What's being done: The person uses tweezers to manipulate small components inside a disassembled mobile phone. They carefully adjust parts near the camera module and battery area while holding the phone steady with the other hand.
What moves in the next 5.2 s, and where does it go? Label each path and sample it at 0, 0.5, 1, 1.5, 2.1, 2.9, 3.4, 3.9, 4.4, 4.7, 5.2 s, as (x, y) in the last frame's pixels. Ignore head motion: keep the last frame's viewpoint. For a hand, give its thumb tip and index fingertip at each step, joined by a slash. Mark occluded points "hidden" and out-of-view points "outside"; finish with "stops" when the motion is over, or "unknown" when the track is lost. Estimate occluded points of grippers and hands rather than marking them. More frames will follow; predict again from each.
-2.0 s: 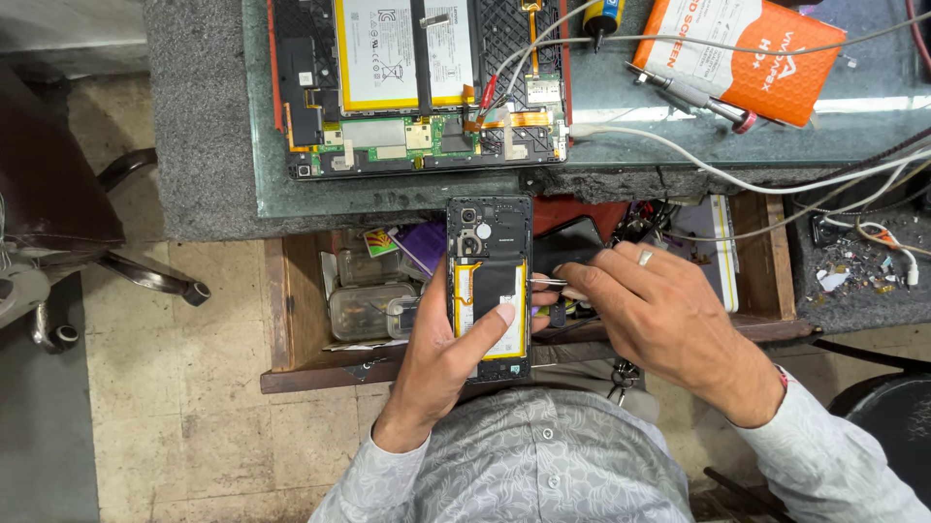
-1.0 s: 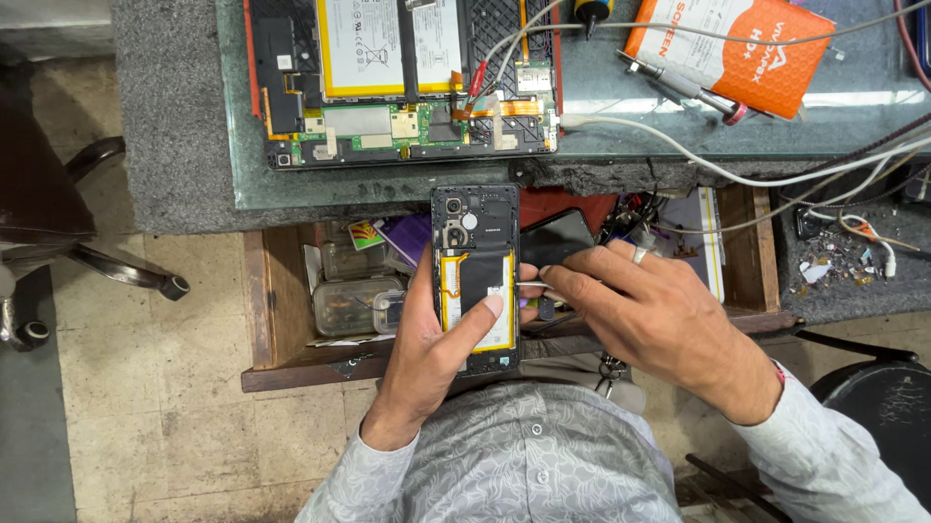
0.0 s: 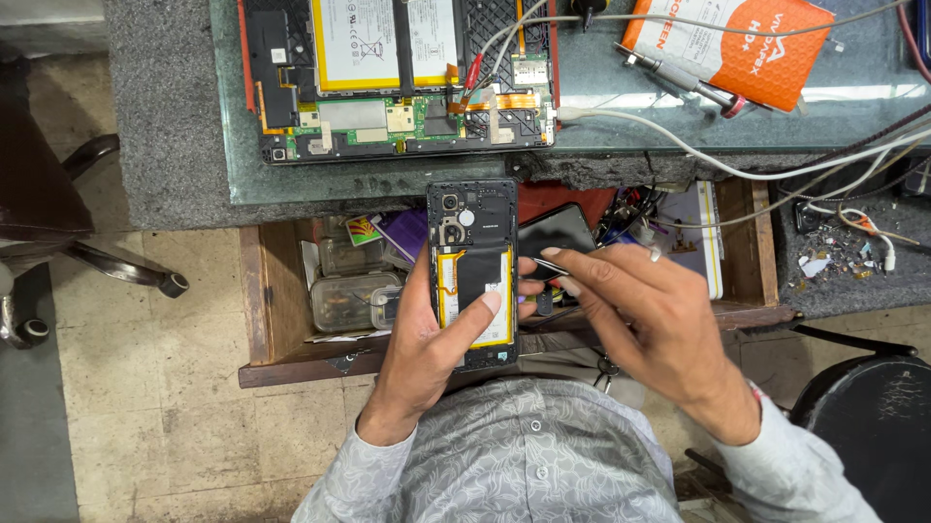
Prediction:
opened black smartphone: (473, 275) (443, 283) (440, 281) (439, 280) (437, 281) (440, 282) (441, 282) (448, 283) (449, 282) (442, 281) (409, 276)
metal tweezers: (561, 270) (530, 310) (534, 322) (522, 317) (526, 316) (522, 312) (516, 292) (560, 248) (748, 174) (672, 230) (822, 333)
left hand: (493, 292)/(486, 230) (475, 285)/(478, 238) (473, 280)/(481, 241) (475, 278)/(482, 242) (470, 278)/(477, 239) (474, 279)/(482, 239) (474, 281)/(480, 237) (479, 279)/(491, 242) (480, 281)/(490, 239) (470, 279)/(477, 237) (448, 282)/(440, 229)
right hand: (578, 289)/(557, 247) (521, 316)/(520, 276) (513, 314)/(508, 273) (506, 311)/(499, 272) (511, 311)/(506, 269) (504, 299)/(499, 263) (509, 288)/(504, 255) (552, 242)/(556, 209) (730, 187)/(754, 157) (666, 241)/(669, 196) (811, 318)/(805, 301)

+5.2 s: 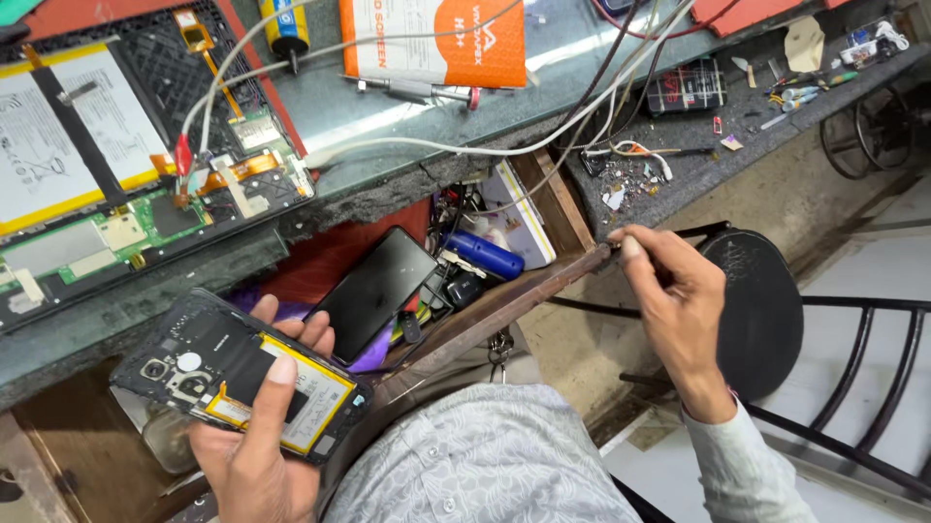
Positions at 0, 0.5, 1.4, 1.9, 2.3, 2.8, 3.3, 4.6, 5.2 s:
opened black smartphone: (244, 375) (262, 381) (276, 368) (275, 370) (276, 373) (289, 358) (288, 360) (293, 370) (237, 374)
metal tweezers: (640, 256) (597, 268) (513, 292) (466, 326) (455, 337) (382, 356) (391, 368) (433, 447) (416, 487)
left hand: (290, 362)/(265, 308) (296, 363)/(268, 301) (309, 351)/(274, 287) (314, 354)/(281, 290) (316, 357)/(277, 287) (321, 353)/(299, 293) (317, 353)/(301, 292) (173, 368)/(274, 280) (88, 401)/(168, 284)
right hand: (628, 246)/(619, 234) (684, 270)/(680, 263) (513, 311)/(483, 249) (476, 325)/(444, 296) (431, 344)/(405, 314) (362, 352)/(337, 346) (360, 360)/(346, 353) (405, 436)/(381, 398) (388, 467)/(358, 449)

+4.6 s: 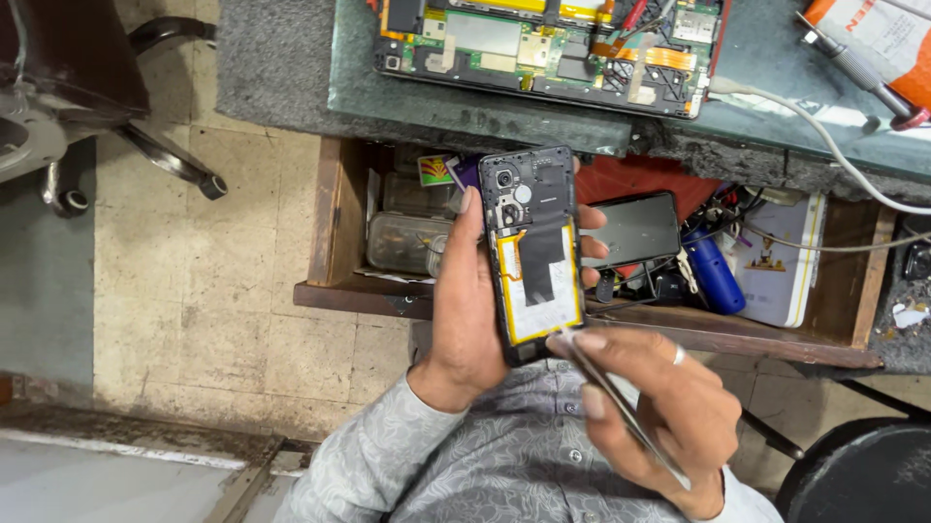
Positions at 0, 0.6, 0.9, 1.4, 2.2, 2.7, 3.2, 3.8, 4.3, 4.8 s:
opened black smartphone: (534, 254) (516, 228) (515, 220) (505, 218) (499, 215) (510, 216) (504, 217) (556, 234) (569, 246) (576, 246)
metal tweezers: (618, 404) (605, 425) (602, 424) (581, 407) (598, 359) (587, 324) (580, 335) (599, 306) (596, 303) (607, 301)
left hand: (459, 188)/(568, 170) (416, 171)/(525, 118) (415, 169)/(522, 115) (406, 174)/(503, 119) (407, 161)/(511, 112) (423, 155)/(530, 115) (419, 157)/(524, 115) (506, 155)/(608, 160) (528, 164)/(627, 183) (542, 165)/(638, 186)
right hand: (591, 375)/(600, 331) (577, 390)/(582, 358) (565, 378)/(572, 351) (550, 361)/(547, 343) (590, 357)/(602, 329) (605, 334)/(605, 312) (597, 350)/(595, 329) (646, 315)/(623, 296) (616, 325)/(612, 298) (607, 298)/(623, 288)

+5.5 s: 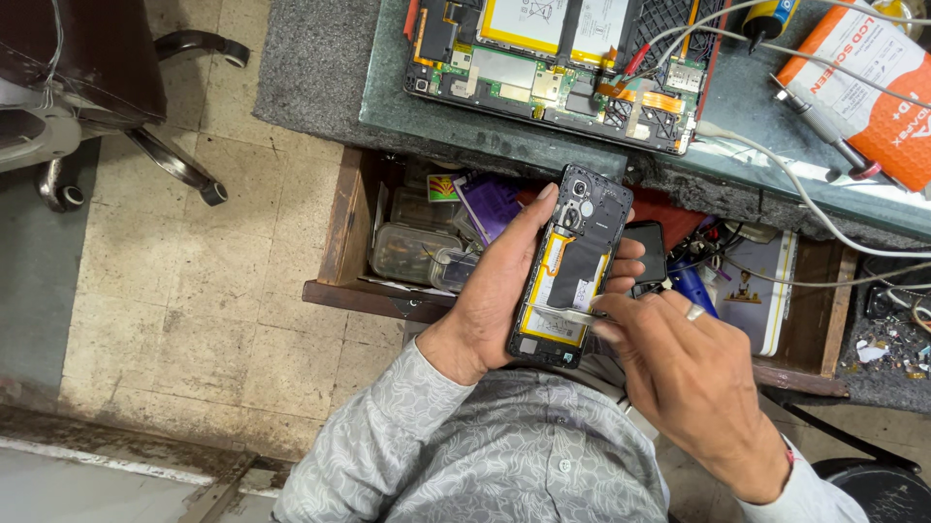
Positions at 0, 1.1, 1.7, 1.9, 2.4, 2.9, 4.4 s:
right hand: (598, 336)/(607, 306) (612, 329)/(599, 300) (593, 351)/(604, 311) (601, 334)/(602, 309) (594, 342)/(601, 304) (621, 330)/(596, 295) (596, 348)/(596, 299)

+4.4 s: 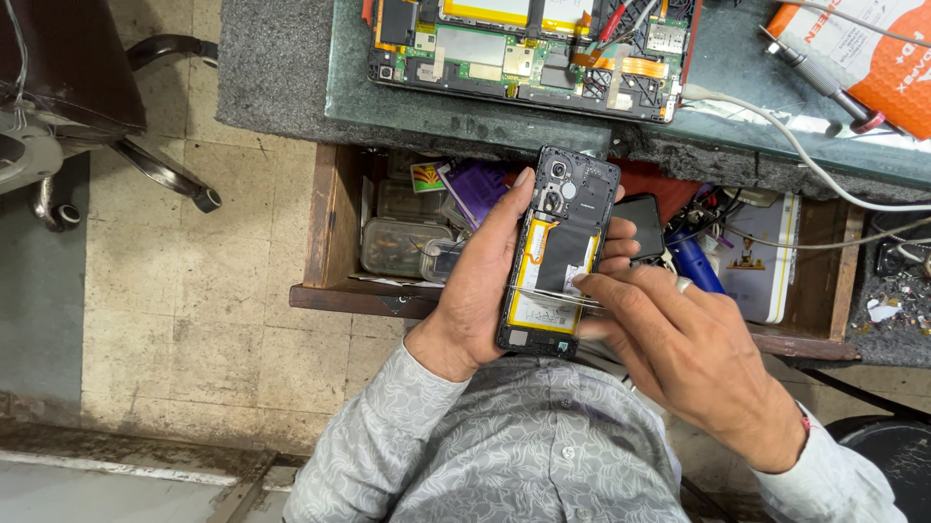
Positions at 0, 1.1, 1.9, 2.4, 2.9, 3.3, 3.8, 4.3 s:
right hand: (594, 331)/(589, 282) (618, 307)/(590, 278) (603, 313)/(587, 276) (607, 301)/(591, 275) (591, 310)/(592, 289) (600, 301)/(588, 274) (602, 300)/(591, 273) (593, 301)/(596, 281)

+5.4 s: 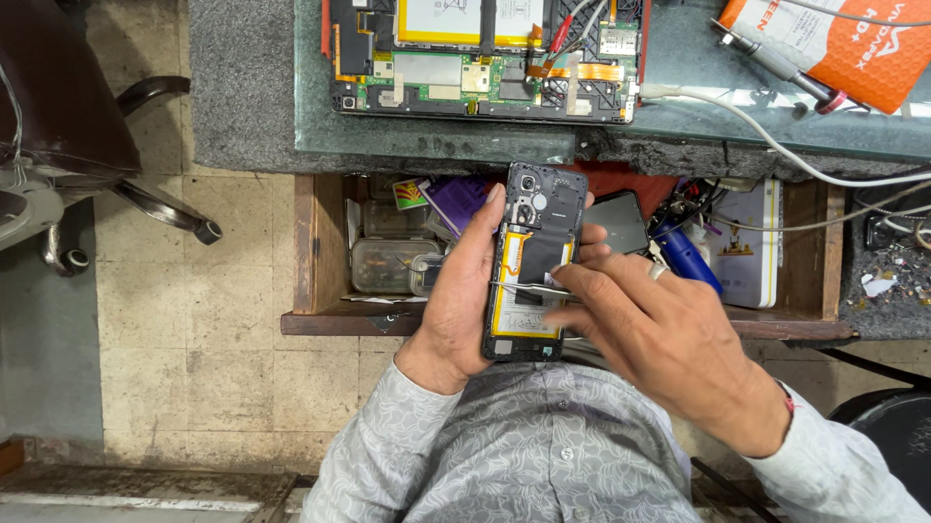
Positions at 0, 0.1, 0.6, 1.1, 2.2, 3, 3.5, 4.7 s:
right hand: (568, 323)/(566, 278) (565, 319)/(568, 284) (577, 304)/(567, 266) (580, 300)/(569, 273) (571, 303)/(567, 274) (587, 291)/(565, 265) (575, 295)/(574, 279) (575, 296)/(572, 273)

